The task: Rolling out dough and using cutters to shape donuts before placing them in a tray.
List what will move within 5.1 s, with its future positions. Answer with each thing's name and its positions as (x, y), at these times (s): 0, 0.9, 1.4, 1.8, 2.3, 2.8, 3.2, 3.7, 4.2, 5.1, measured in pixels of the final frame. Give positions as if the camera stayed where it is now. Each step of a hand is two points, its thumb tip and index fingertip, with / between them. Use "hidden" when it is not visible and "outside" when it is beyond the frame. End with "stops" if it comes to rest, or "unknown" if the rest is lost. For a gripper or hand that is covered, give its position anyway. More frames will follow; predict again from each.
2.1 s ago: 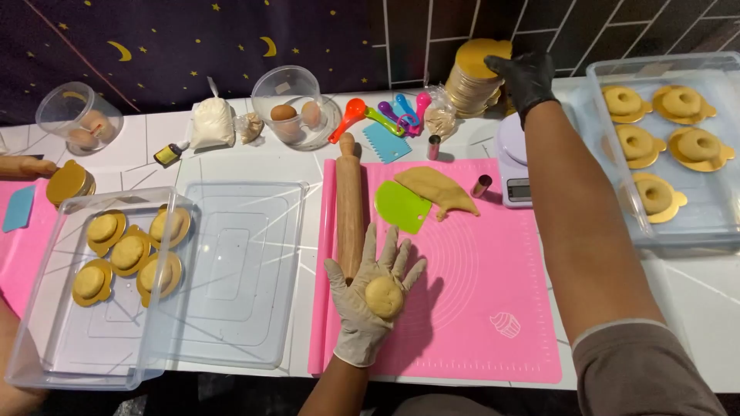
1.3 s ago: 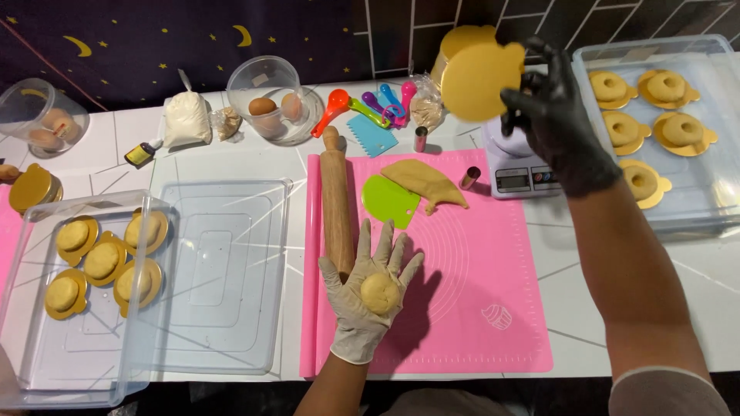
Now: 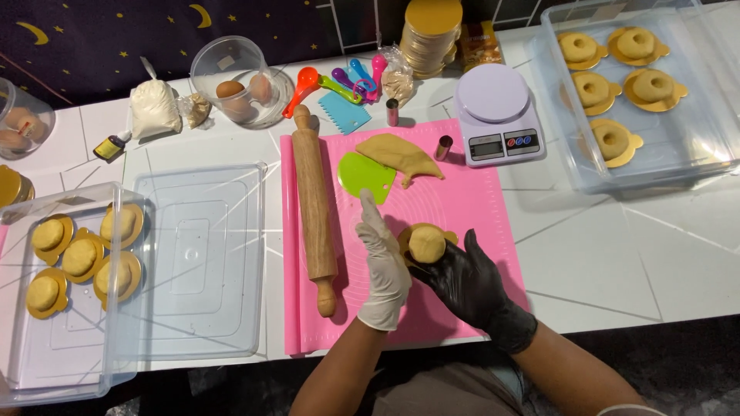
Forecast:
round dough ball: (427, 243) (467, 236) (439, 248) (431, 240) (433, 248) (432, 252) (427, 252) (427, 250) stops
left hand: (363, 222)/(360, 194) (419, 274)/(411, 215) (414, 275)/(397, 214) (404, 241)/(383, 204) (398, 247)/(385, 210) (415, 270)/(399, 230) (415, 269)/(400, 229) (400, 261)/(393, 226) (392, 260)/(392, 232) (407, 268)/(398, 244)
right hand: (468, 230)/(419, 229) (466, 245)/(460, 222) (433, 254)/(424, 233) (431, 247)/(420, 230) (447, 264)/(430, 228) (428, 270)/(420, 225) (425, 265)/(409, 227) (422, 282)/(421, 223) (412, 300)/(412, 246) (433, 285)/(444, 231)

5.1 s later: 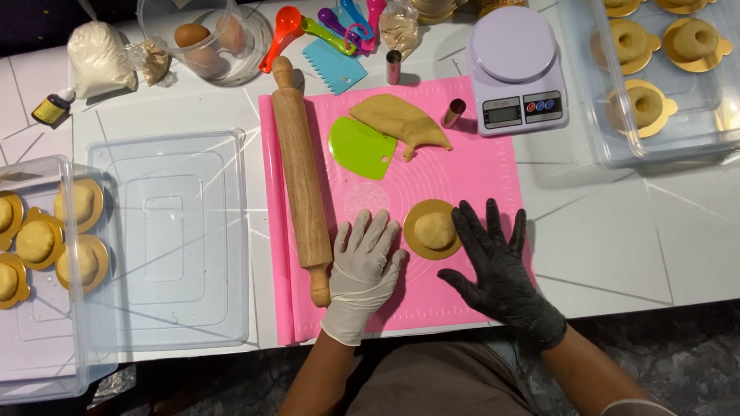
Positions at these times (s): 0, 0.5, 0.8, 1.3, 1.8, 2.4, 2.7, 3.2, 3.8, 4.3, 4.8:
right hand: (436, 272)/(450, 215) (420, 285)/(442, 218) (421, 285)/(432, 227) (411, 277)/(415, 226) (413, 278)/(419, 224) (412, 285)/(421, 226) (412, 289)/(421, 229) (417, 288)/(422, 230) (424, 279)/(427, 228) (425, 270)/(421, 229) (422, 274)/(428, 226)

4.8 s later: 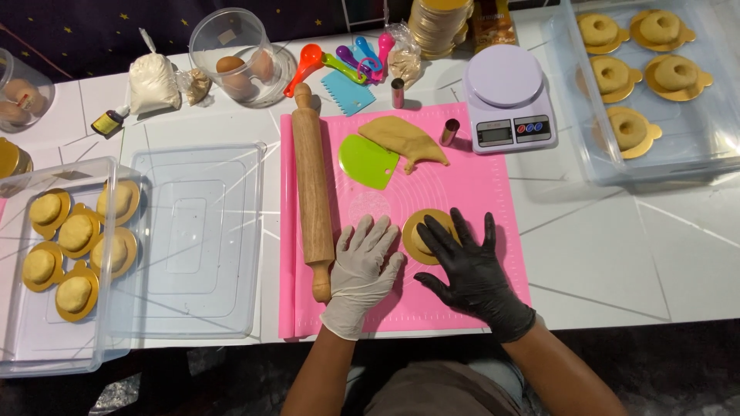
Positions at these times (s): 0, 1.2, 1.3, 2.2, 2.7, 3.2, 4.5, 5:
right hand: (417, 274)/(422, 226) (413, 282)/(421, 229) (414, 281)/(421, 230) (408, 286)/(416, 230) (414, 281)/(430, 221) (408, 289)/(420, 229) (406, 284)/(411, 228) (419, 278)/(427, 220)

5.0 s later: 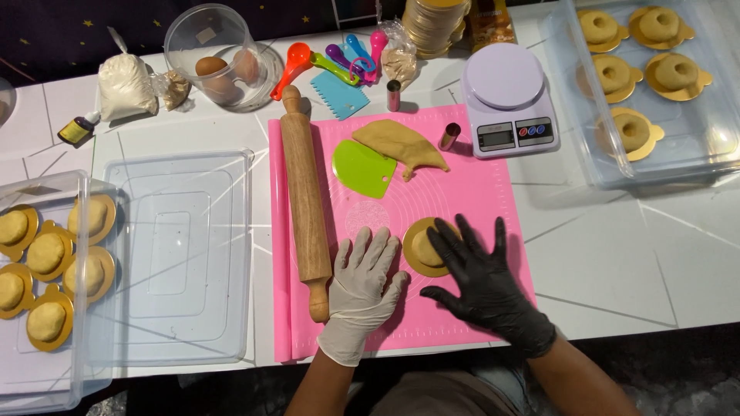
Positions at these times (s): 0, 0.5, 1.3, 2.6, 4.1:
right hand: (421, 293)/(429, 232) (429, 291)/(440, 228) (424, 277)/(431, 220) (415, 314)/(409, 251) (410, 302)/(416, 239)

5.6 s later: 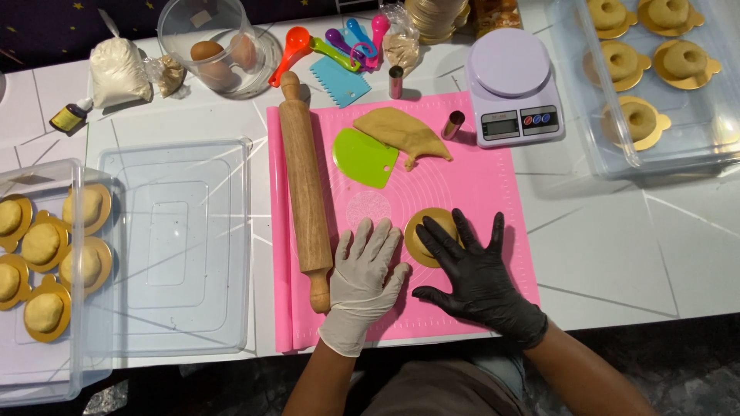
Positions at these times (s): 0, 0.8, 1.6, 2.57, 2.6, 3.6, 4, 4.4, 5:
right hand: (414, 292)/(417, 229) (419, 292)/(426, 230) (413, 295)/(415, 233) (414, 295)/(418, 230) (416, 295)/(418, 231) (414, 296)/(416, 235) (409, 294)/(408, 235) (408, 295)/(404, 239) (415, 286)/(417, 226)

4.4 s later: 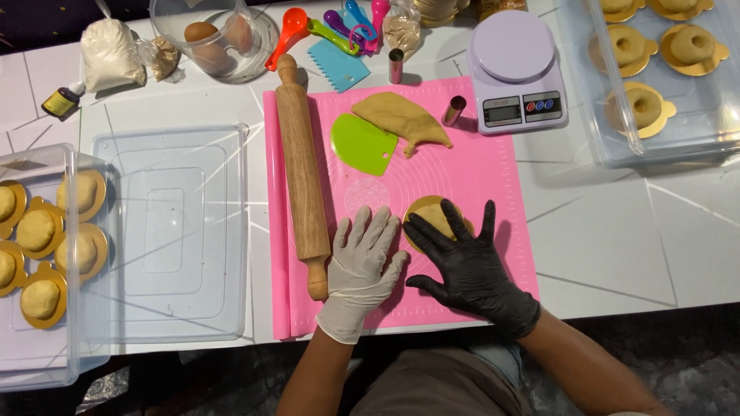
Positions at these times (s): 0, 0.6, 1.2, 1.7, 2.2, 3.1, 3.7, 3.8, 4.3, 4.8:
right hand: (407, 282)/(404, 226) (414, 274)/(417, 213) (422, 273)/(430, 208) (407, 276)/(407, 213) (411, 279)/(411, 217) (503, 237)/(480, 159) (491, 238)/(467, 150) (481, 241)/(456, 151) (487, 223)/(459, 146) (488, 242)/(456, 155)

